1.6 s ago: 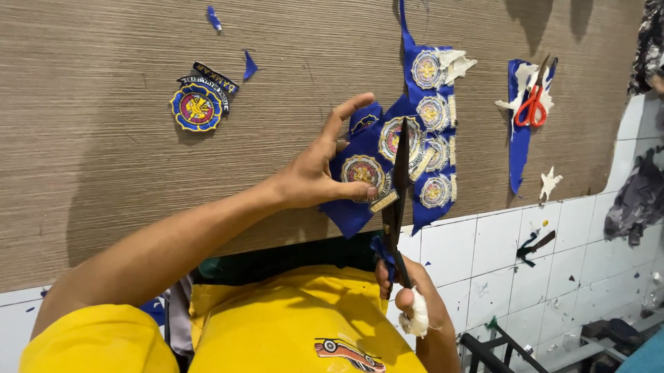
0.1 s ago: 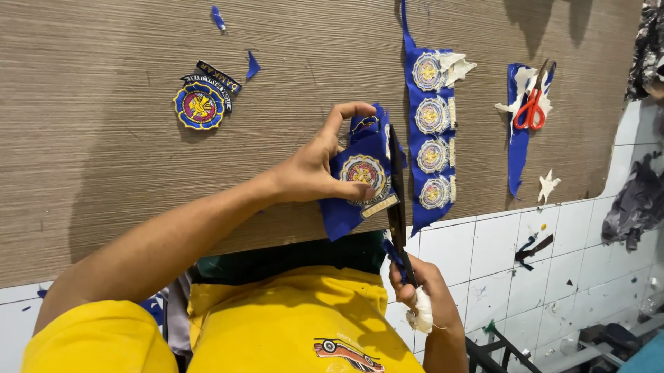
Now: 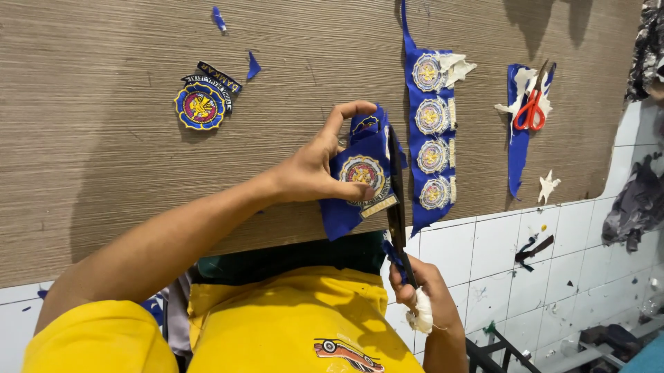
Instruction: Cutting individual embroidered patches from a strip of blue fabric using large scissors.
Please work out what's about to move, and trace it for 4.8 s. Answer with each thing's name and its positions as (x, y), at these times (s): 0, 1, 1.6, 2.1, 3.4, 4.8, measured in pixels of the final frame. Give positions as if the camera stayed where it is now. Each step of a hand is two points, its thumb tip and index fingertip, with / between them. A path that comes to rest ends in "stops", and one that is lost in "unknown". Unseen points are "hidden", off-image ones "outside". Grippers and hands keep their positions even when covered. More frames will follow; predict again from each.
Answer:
large black scissors: (398, 230) (392, 237) (391, 222) (411, 221) (458, 144) (376, 258)
larger blue fabric piece with patch: (356, 189) (355, 199) (354, 192) (341, 181) (358, 228) (327, 158)
smaller blue fabric piece with patch: (394, 148) hidden hidden (388, 101) (381, 104) (381, 104)
left hand: (370, 195)/(373, 113) (370, 205)/(366, 191) (369, 195)/(371, 180) (364, 183)/(373, 88) (376, 234)/(375, 194) (332, 210)/(327, 199)
right hand: (396, 281)/(394, 285) (425, 309)/(382, 293) (402, 293)/(389, 291) (423, 301)/(399, 291) (384, 227)/(389, 210) (406, 328)/(382, 311)

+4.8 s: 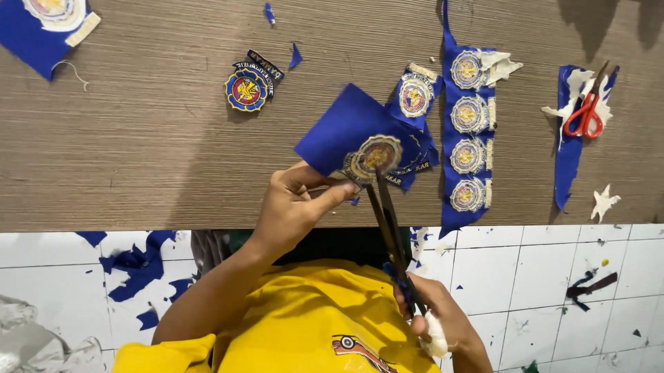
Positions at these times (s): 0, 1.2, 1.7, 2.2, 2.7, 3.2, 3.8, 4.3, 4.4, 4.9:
large black scissors: (395, 249) (384, 241) (382, 238) (391, 251) (400, 241) (390, 244) (385, 247) stops
larger blue fabric piece with patch: (353, 140) (346, 151) (346, 146) (340, 137) (356, 145) (365, 156) (363, 169) stops
left hand: (353, 190)/(350, 180) (348, 196)/(323, 146) (345, 193)/(322, 146) (324, 175)/(327, 168) (341, 190)/(341, 161) (346, 198)/(335, 161) (347, 206)/(309, 175) (347, 204)/(305, 175) stops
right hand: (418, 318)/(398, 305) (409, 315)/(398, 302) (398, 309)/(396, 300) (420, 316)/(396, 300) (423, 316)/(409, 304) (421, 321)/(410, 308) (415, 324)/(408, 311) stops

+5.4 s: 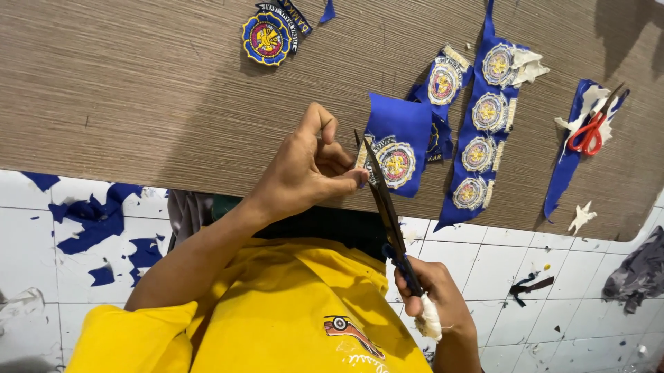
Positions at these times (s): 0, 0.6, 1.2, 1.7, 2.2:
larger blue fabric piece with patch: (396, 145) (363, 122) (359, 147) stops
left hand: (367, 178)/(328, 144) (365, 175)/(351, 153) (379, 183)/(369, 170) (382, 182)/(375, 166) (379, 184)/(371, 165)
right hand: (413, 307)/(402, 291) (400, 302)/(375, 286) (407, 306)/(377, 283) (401, 301)/(378, 279) (401, 302)/(384, 279)

